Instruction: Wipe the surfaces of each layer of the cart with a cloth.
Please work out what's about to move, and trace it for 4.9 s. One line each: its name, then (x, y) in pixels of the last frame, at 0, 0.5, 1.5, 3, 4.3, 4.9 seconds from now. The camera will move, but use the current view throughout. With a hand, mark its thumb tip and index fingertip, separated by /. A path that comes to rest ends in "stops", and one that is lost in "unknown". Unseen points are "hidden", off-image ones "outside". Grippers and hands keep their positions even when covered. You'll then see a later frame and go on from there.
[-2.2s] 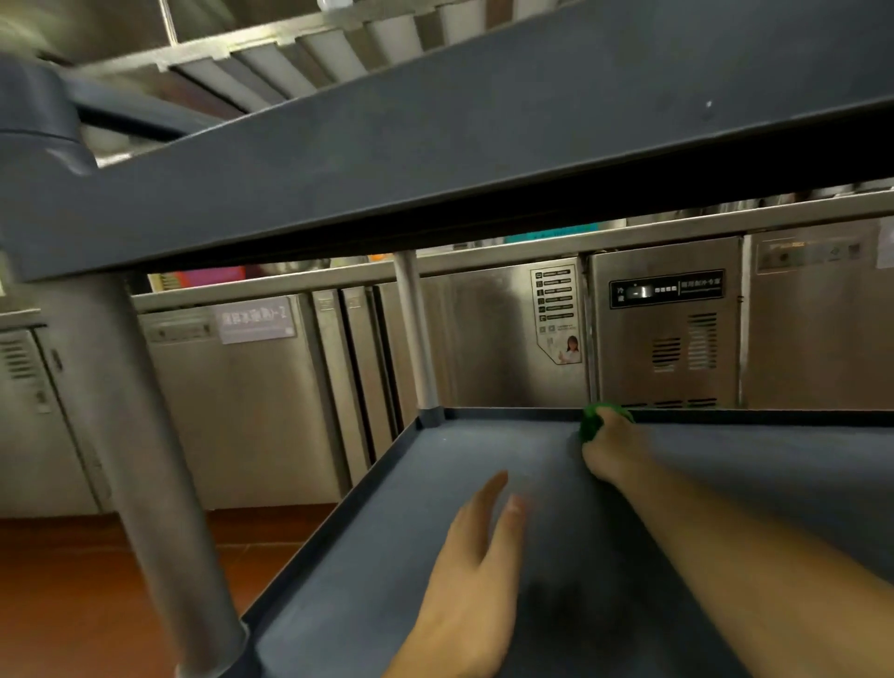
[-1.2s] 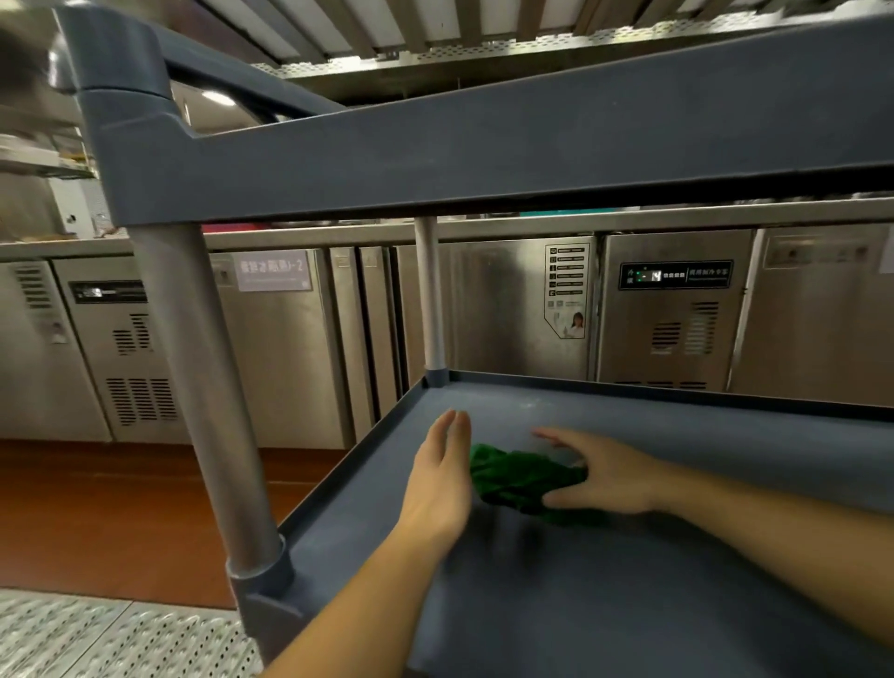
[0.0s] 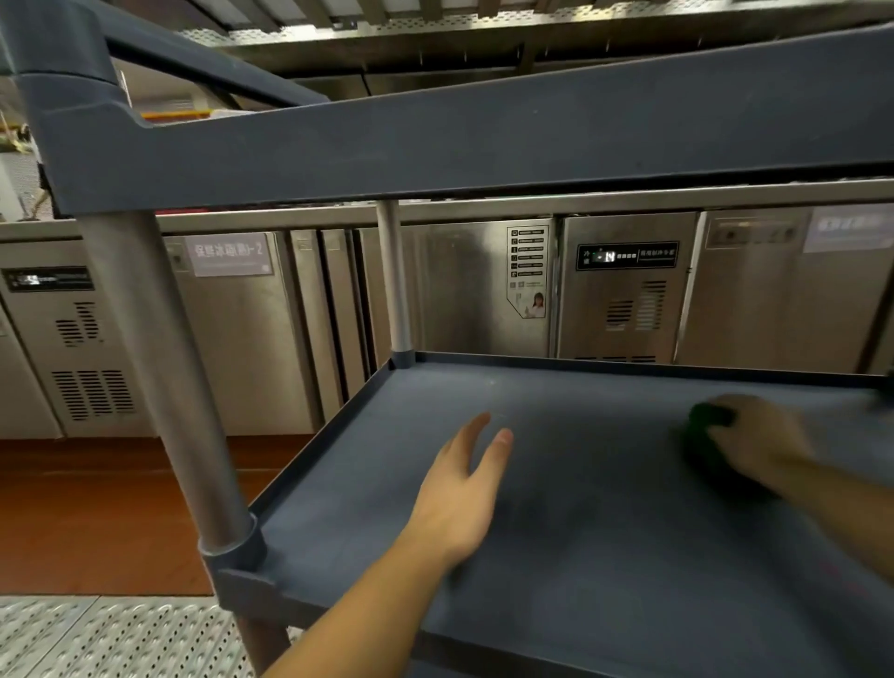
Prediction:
green cleaning cloth: (710, 440) (484, 529) (799, 508) outside outside outside
left hand: (504, 426)/(489, 400) (509, 415)/(501, 383) (739, 667)/(682, 630) outside outside outside
right hand: (711, 428)/(702, 422) (461, 457)/(445, 458) (803, 466)/(767, 424) (757, 668)/(750, 635) outside outside

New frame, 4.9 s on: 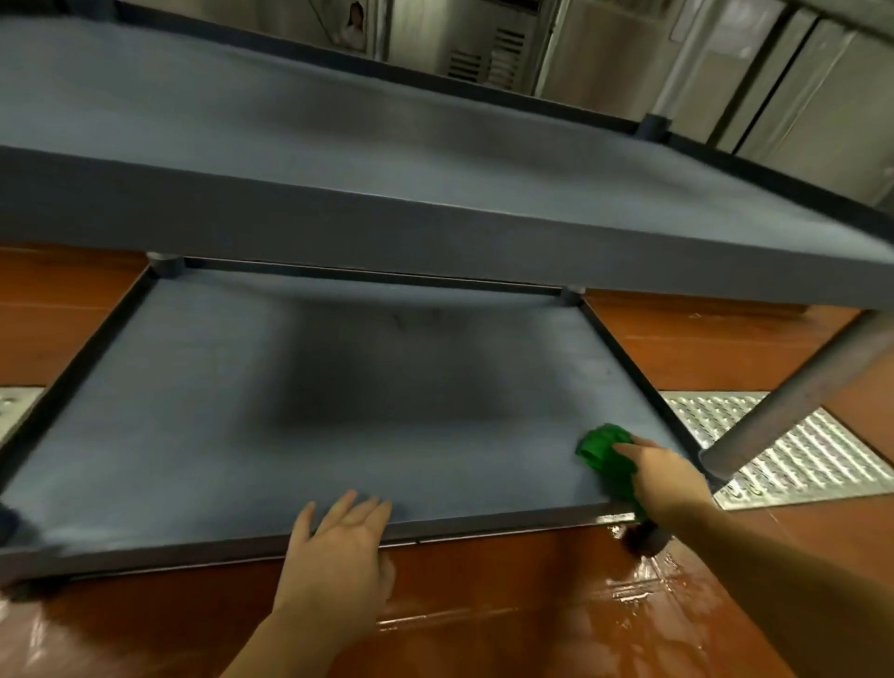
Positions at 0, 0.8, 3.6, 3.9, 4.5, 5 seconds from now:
green cleaning cloth: (606, 454) (576, 460) outside outside outside outside
gray three-tier utility cart: (384, 140) (384, 140) (790, 282) (851, 305) outside outside
left hand: (393, 532)/(396, 470) (412, 571)/(398, 488) outside outside/(670, 674) (542, 539)/(516, 530) outside/(634, 652)
right hand: (647, 472)/(609, 440) (589, 437)/(580, 417) outside outside outside outside/(627, 650)

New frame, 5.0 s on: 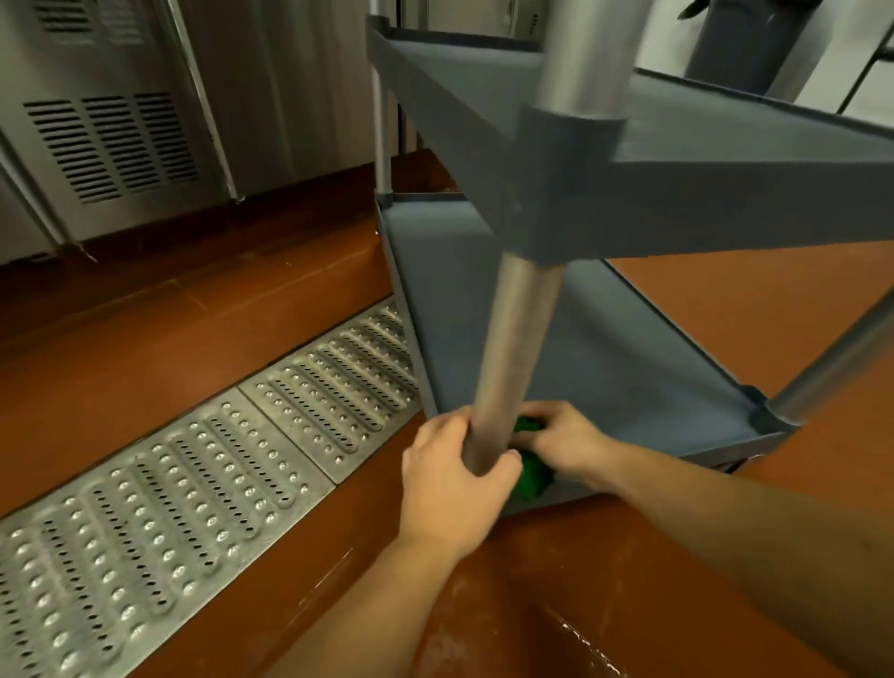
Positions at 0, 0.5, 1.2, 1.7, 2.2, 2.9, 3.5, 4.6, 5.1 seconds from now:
green cleaning cloth: (531, 468) (811, 538) (825, 472) (840, 472) (599, 345) (651, 363) (591, 311) (723, 432) (612, 358)
gray three-tier utility cart: (601, 140) (697, 136) (750, 136) stops
left hand: (514, 453)/(492, 415) (750, 572)/(752, 465) (700, 392)/(687, 366) (636, 286)/(631, 285) (573, 275)/(580, 288) (588, 274)/(595, 282) (563, 278)/(570, 276) (573, 298)/(579, 302) (515, 267)/(523, 263)
right hand: (509, 437)/(495, 423) (794, 500)/(788, 505) (854, 448)/(862, 443) (880, 482)/(867, 471) (617, 335)/(622, 327) (633, 360)/(680, 357) (575, 314)/(610, 302) (723, 450)/(739, 434) (610, 364)/(625, 352)

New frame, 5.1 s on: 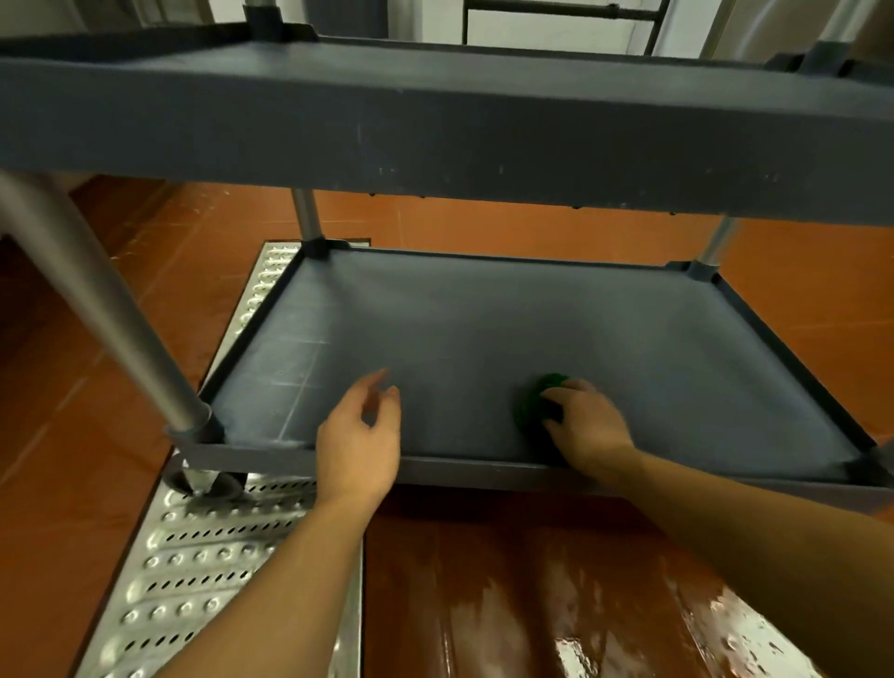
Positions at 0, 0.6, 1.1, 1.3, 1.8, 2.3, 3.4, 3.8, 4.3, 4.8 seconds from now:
green cleaning cloth: (538, 405) (422, 415) (458, 423) (465, 425) (418, 414) (443, 385) (391, 410) (694, 396) (513, 377) (384, 389)
gray three-tier utility cart: (531, 91) (488, 86) (502, 94) (506, 96) (525, 99) (565, 109) (553, 91) (565, 98) (551, 104) (551, 104)
left hand: (388, 384)/(387, 367) (217, 369)/(140, 351) (204, 352)/(126, 346) (189, 352)/(141, 354) (245, 373)/(227, 371) (305, 389)/(285, 401) (316, 373)/(291, 400) (323, 353)/(306, 382) (405, 385)/(360, 393) (368, 384)/(351, 359)
right hand: (546, 417)/(542, 389) (437, 427)/(423, 402) (485, 438)/(461, 415) (490, 437)/(468, 409) (427, 416)/(418, 379) (467, 392)/(447, 374) (417, 419)/(394, 405) (725, 403)/(709, 385) (524, 386)/(506, 378) (371, 424)/(364, 417)

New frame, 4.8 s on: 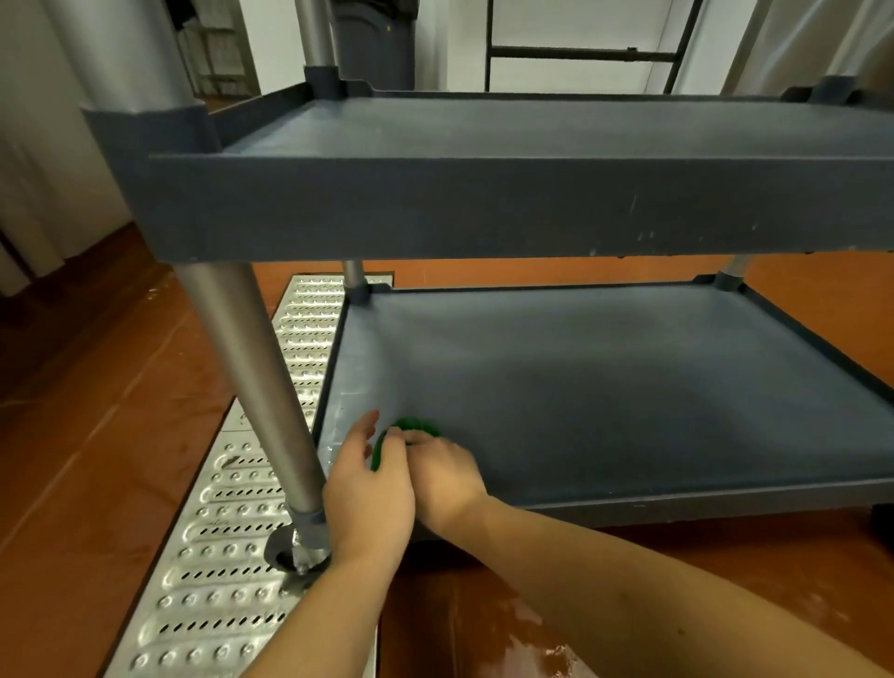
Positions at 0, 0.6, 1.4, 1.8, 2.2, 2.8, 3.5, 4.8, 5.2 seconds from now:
green cleaning cloth: (405, 429) (420, 382) (812, 418) (834, 427) (621, 379) (399, 401) (513, 453) (633, 445) (820, 441)
left hand: (390, 427)/(374, 400) (354, 397)/(360, 380) (507, 394)/(491, 374) (535, 406)/(514, 374) (464, 410)/(439, 375) (404, 401)/(387, 376) (489, 491)/(485, 427) (611, 352)/(602, 379) (774, 343)/(811, 364)
right hand: (392, 466)/(384, 457) (435, 377)/(433, 376) (855, 425)/(825, 407) (871, 432)/(847, 422) (630, 386)/(620, 383) (390, 427)/(386, 431) (523, 420)/(527, 424) (640, 393)/(631, 374) (827, 463)/(765, 393)

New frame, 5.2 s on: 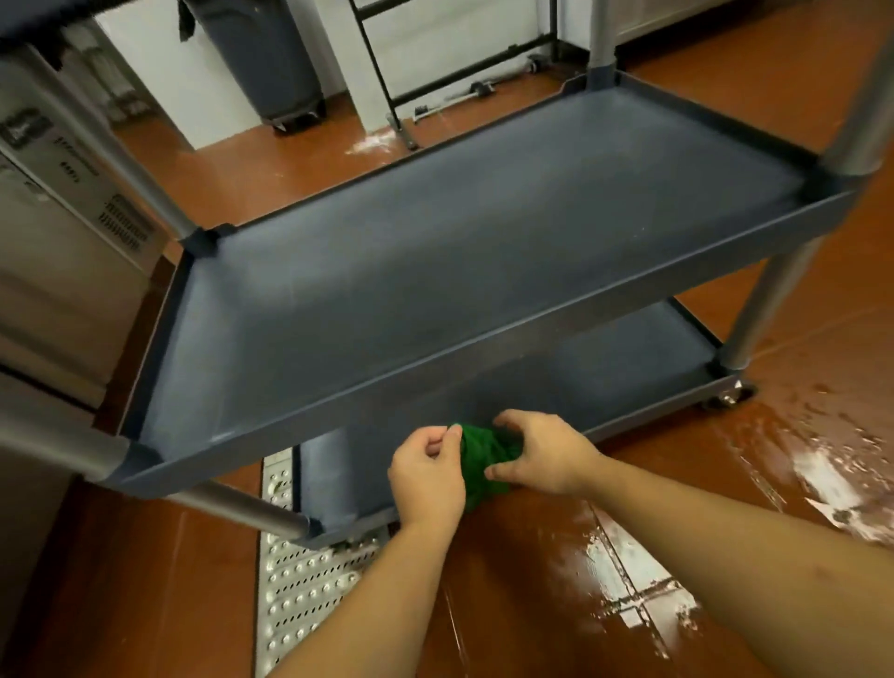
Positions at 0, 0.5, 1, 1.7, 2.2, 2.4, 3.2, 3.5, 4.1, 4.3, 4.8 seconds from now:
left hand: (451, 426)/(460, 438) (222, 253)/(244, 374) unknown
right hand: (482, 472)/(492, 420) (505, 448)/(521, 401) unknown

